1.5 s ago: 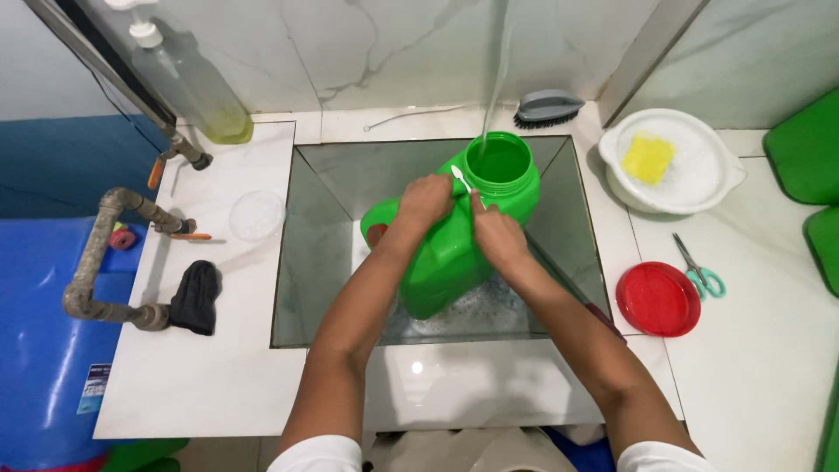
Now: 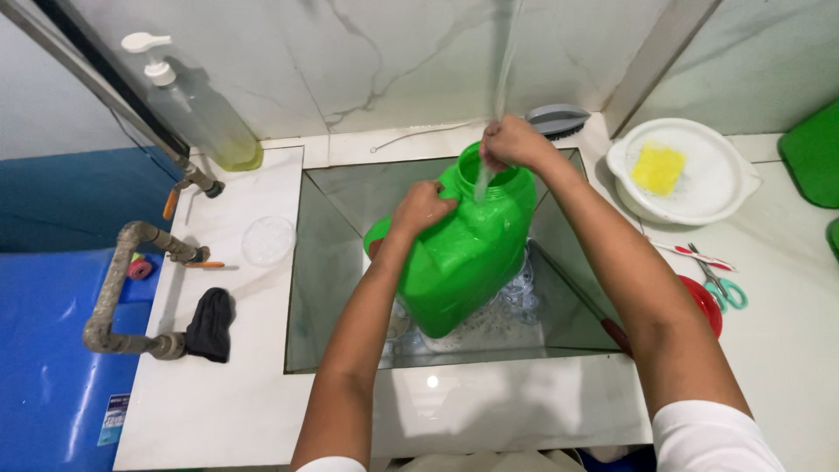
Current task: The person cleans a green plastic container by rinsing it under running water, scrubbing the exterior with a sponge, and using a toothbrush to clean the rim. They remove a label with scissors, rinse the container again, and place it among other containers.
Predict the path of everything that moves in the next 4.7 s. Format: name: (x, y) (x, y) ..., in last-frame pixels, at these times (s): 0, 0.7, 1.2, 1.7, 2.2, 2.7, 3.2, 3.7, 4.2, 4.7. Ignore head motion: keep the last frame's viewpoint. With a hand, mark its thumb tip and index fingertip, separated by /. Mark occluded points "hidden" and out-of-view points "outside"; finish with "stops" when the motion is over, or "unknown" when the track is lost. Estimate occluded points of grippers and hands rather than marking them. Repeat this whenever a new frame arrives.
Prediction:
green plastic jerrycan: (461, 246) (477, 243) (469, 258) (397, 195) (355, 177) (416, 162) (454, 119) (447, 164) (453, 239) (466, 241)
left hand: (454, 201)/(442, 190) (475, 190)/(471, 189) (435, 216)/(435, 215) (319, 253)/(342, 261) (202, 256)/(233, 252) (216, 144)/(240, 131) outside (303, 42)/(260, 24) (447, 230)/(434, 208) (466, 200)/(449, 197)
right hand: (487, 141)/(483, 154) (492, 91)/(478, 109) (465, 214)/(461, 174) (431, 118)/(442, 71) (453, 74)/(467, 55) (543, 119)/(527, 119) (468, 168)/(446, 171) (541, 146)/(521, 145) (454, 214)/(444, 165) (479, 124)/(467, 140)

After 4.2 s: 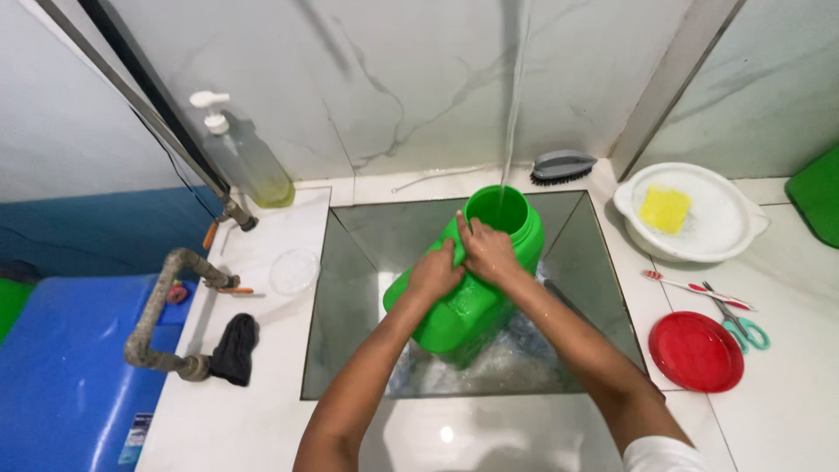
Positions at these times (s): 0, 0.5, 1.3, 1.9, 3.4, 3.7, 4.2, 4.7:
green plastic jerrycan: (469, 278) (482, 280) (425, 311) (361, 272) (454, 223) (481, 109) (546, 204) (527, 206)
orange valve lever: (236, 291) (236, 291) (236, 291) hidden (248, 283) (249, 283) (203, 262) (194, 272)
left hand: (463, 269)/(450, 248) (482, 241)/(466, 237) (392, 329)/(378, 318) (290, 259)/(272, 275) (235, 277)/(246, 268) (232, 264)/(234, 260) (194, 243)/(200, 241) (211, 255)/(174, 246)
right hand: (470, 254)/(460, 208) (493, 170)/(482, 184) (474, 212)/(472, 217) (458, 203)/(453, 212) (477, 150)/(499, 123) (546, 122)/(540, 117) (486, 246)/(479, 242) (487, 255)/(483, 246)

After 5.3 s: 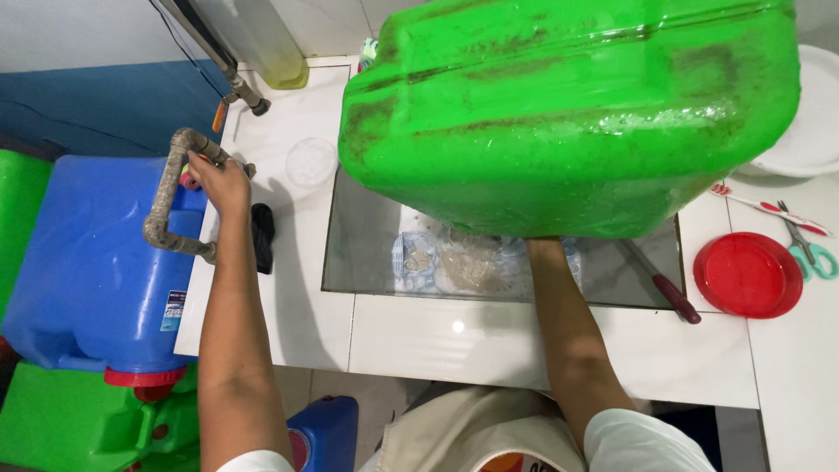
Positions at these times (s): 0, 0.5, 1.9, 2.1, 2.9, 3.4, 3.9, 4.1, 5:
green plastic jerrycan: (566, 118) (566, 121) (524, 192) (537, 210) (467, 215) (464, 219) (518, 208) (519, 214) (282, 245)
red round screw lid: (747, 275) (747, 275) (747, 275) (747, 275) (563, 101) (542, 121) (598, 173) (600, 190) (189, 194)
orange valve lever: (201, 156) (205, 158) (253, 179) (253, 179) (253, 179) (253, 179) (253, 179) (253, 179) hidden
left hand: (226, 150)/(177, 139) (236, 158)/(191, 141) (435, 100)/(433, 64) (529, 174)/(535, 156) (437, 208)/(430, 199) (439, 219)/(431, 211) (499, 198)/(501, 190) (505, 206)/(507, 199) (241, 257)/(226, 234)
right hand: (523, 161)/(524, 145) (522, 163)/(528, 141) (639, 171)/(690, 114) (553, 179)/(556, 159) (552, 153)/(535, 134) (527, 112)/(544, 94) (622, 139)/(629, 125) (578, 178)/(581, 139) (561, 82)/(536, 99)

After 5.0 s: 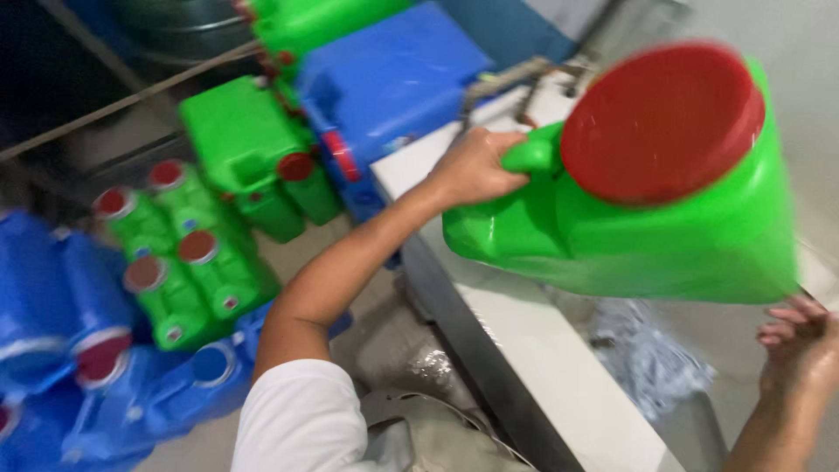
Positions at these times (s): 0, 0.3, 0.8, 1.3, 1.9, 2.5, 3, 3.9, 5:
green plastic jerrycan: (629, 203) (332, 109) (74, 220) (164, 108) (209, 101) (215, 106) (215, 106) hidden hidden
green plastic jerrycan with brownish-red cap: (225, 273) (225, 273) (225, 273) (225, 273) (225, 273) (227, 285) (141, 233) (696, 243) (679, 393)
red round screw lid: (662, 125) (113, 61) outside (243, 136) (262, 155) (275, 137) (275, 137) hidden hidden
large plastic cap seal: hidden hidden hidden (189, 254) (189, 254) (208, 267) (87, 188) (838, 294) (750, 452)
small plastic cap seal: hidden hidden hidden hidden (212, 298) (176, 294) (134, 290) hidden (613, 330)
left hand: (522, 177)/(527, 155) (176, 156)/(176, 140) (117, 207)/(121, 223) (249, 185)/(248, 185) (288, 186)/(287, 181) (227, 281)/(210, 287) (124, 231)/(120, 232) (609, 212)/(623, 182) (675, 413)/(684, 402)
right hand: (828, 314)/(783, 303) (617, 189)/(601, 185) (332, 143)/(325, 149) (266, 110)/(268, 104) (279, 152)/(283, 127) (261, 159)/(250, 143) (293, 148)/(287, 126) outside outside

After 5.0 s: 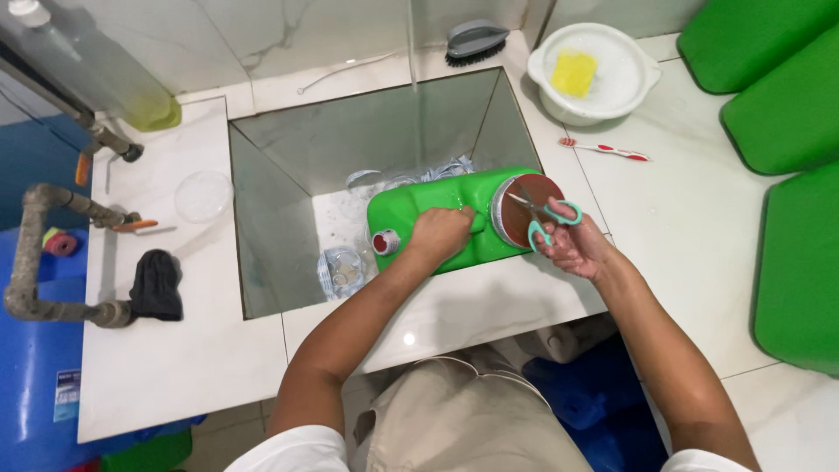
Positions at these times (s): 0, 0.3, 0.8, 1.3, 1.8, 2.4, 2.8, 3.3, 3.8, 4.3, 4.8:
teal-handled scissors: (544, 215) (527, 193) (496, 190) (494, 195) (527, 191) (514, 202) (497, 191) (485, 186) (473, 194) (485, 194) (467, 198)
right hand: (556, 199)/(549, 240) (540, 167)/(530, 198) (517, 194)/(511, 179) (517, 196)/(514, 182) (525, 202)/(541, 217) (521, 176)/(518, 220) (516, 197)/(508, 183) (498, 197)/(495, 187) (493, 198)/(485, 185) (502, 201)/(500, 193) (489, 203)/(484, 191)

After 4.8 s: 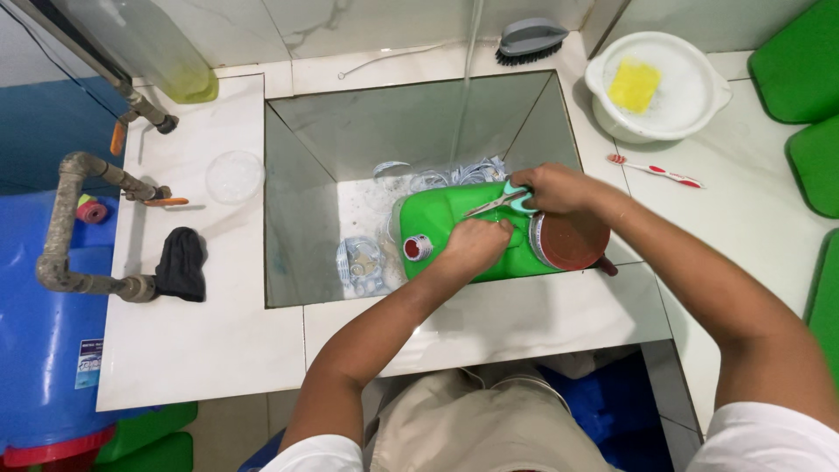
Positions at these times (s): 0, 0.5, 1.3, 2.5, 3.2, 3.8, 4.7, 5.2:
green plastic jerrycan with brownish-red cap: (488, 233) (485, 234) (401, 188) (408, 174) (421, 171) (424, 176) (409, 186) (417, 182)
teal-handled scissors: (505, 201) (526, 171) (572, 66) (489, 198) (474, 208) (513, 167) (524, 200) (574, 187)
large plastic cap seal: (535, 237) (536, 234) (545, 133) hidden hidden hidden hidden hidden
small plastic cap seal: (419, 246) (419, 248) (372, 261) (456, 168) (473, 187) (486, 202) (509, 205) (521, 206)
left hand: (495, 235)/(496, 232) (496, 236)/(495, 235) (374, 182)/(369, 190) (407, 114)/(410, 119) (442, 132)/(442, 133) (444, 138)/(444, 138) (415, 131)/(416, 132) (427, 142)/(427, 144)
right hand: (528, 208)/(524, 195) (536, 182)/(535, 170) (568, 69)/(573, 57) (496, 184)/(487, 218) (491, 209)/(489, 196) (501, 182)/(508, 173) (520, 197)/(531, 187) (568, 197)/(589, 186)

